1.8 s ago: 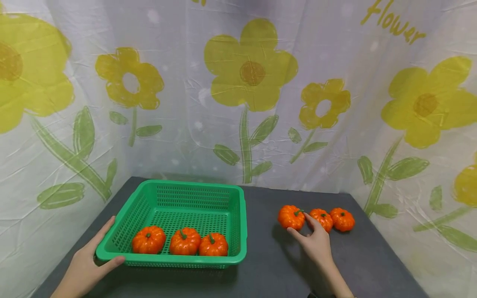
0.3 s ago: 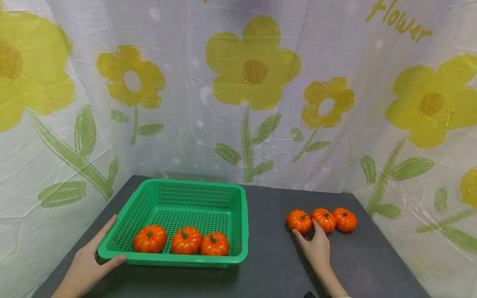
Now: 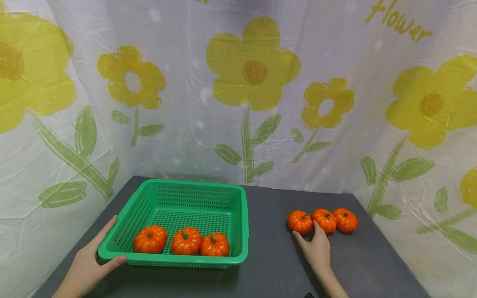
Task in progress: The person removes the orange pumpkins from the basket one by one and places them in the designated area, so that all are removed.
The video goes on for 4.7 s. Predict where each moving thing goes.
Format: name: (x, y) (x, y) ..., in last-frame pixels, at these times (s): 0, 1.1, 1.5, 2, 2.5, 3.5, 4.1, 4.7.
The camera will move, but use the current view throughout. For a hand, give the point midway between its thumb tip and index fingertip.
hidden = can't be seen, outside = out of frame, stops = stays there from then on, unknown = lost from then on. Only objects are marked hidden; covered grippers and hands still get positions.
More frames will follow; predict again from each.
right hand: (300, 226) (293, 217) (279, 214) (255, 210) (226, 213) (209, 241) (211, 243) (209, 234)

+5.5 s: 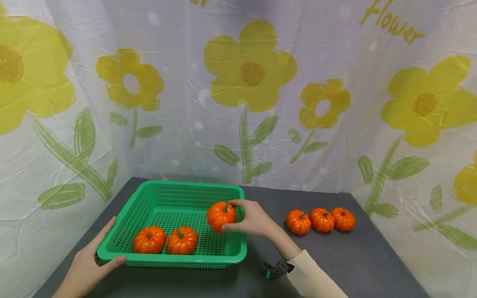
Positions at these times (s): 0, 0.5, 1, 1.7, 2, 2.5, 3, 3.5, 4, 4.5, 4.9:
small orange pumpkin: (221, 217) (237, 208) (257, 209) (303, 215) (321, 219) (340, 224) (359, 233) (359, 243) stops
right hand: (220, 214) (237, 207) (259, 208) (305, 215) (322, 220) (339, 227) (357, 233) (358, 242) stops

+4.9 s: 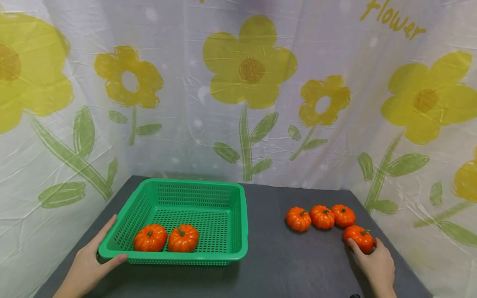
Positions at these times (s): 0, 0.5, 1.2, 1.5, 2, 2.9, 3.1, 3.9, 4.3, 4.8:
right hand: (358, 238) (360, 231) (300, 212) (277, 207) (246, 198) (208, 188) (200, 187) (181, 201) (177, 222) (183, 236)

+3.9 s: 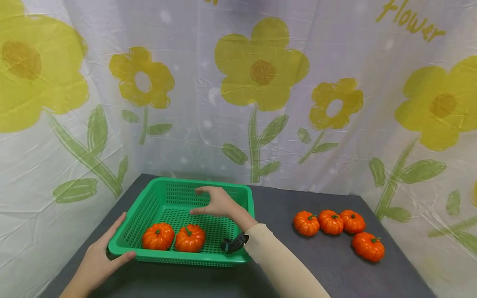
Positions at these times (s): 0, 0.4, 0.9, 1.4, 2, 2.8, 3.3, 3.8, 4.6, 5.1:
small orange pumpkin: (190, 239) (190, 239) (190, 239) (189, 240) (188, 236) (198, 223) (202, 217) (209, 215) (239, 210) (259, 209)
right hand: (188, 200) (184, 221) (189, 235) (190, 235) (189, 231) (198, 221) (202, 215) (209, 213) (240, 209) (258, 209)

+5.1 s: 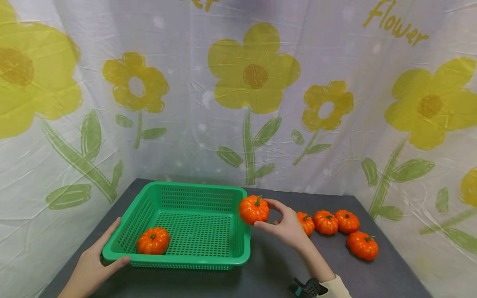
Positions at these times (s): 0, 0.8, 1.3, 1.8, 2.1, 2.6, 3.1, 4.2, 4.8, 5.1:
small orange pumpkin: (254, 210) (285, 217) (300, 224) (318, 230) (326, 234) (333, 242) (335, 245) stops
right hand: (253, 210) (285, 218) (301, 224) (316, 231) (324, 236) (332, 242) (335, 246) (336, 244) (334, 236) (323, 230)

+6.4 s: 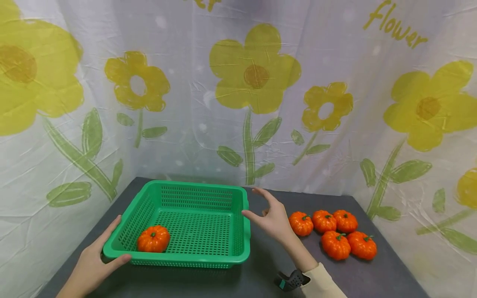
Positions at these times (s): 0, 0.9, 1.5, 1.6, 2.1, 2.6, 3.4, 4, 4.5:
right hand: (243, 199) (195, 198) (179, 198) (178, 197) (178, 198) (166, 215) (156, 229) (151, 236) (153, 232)

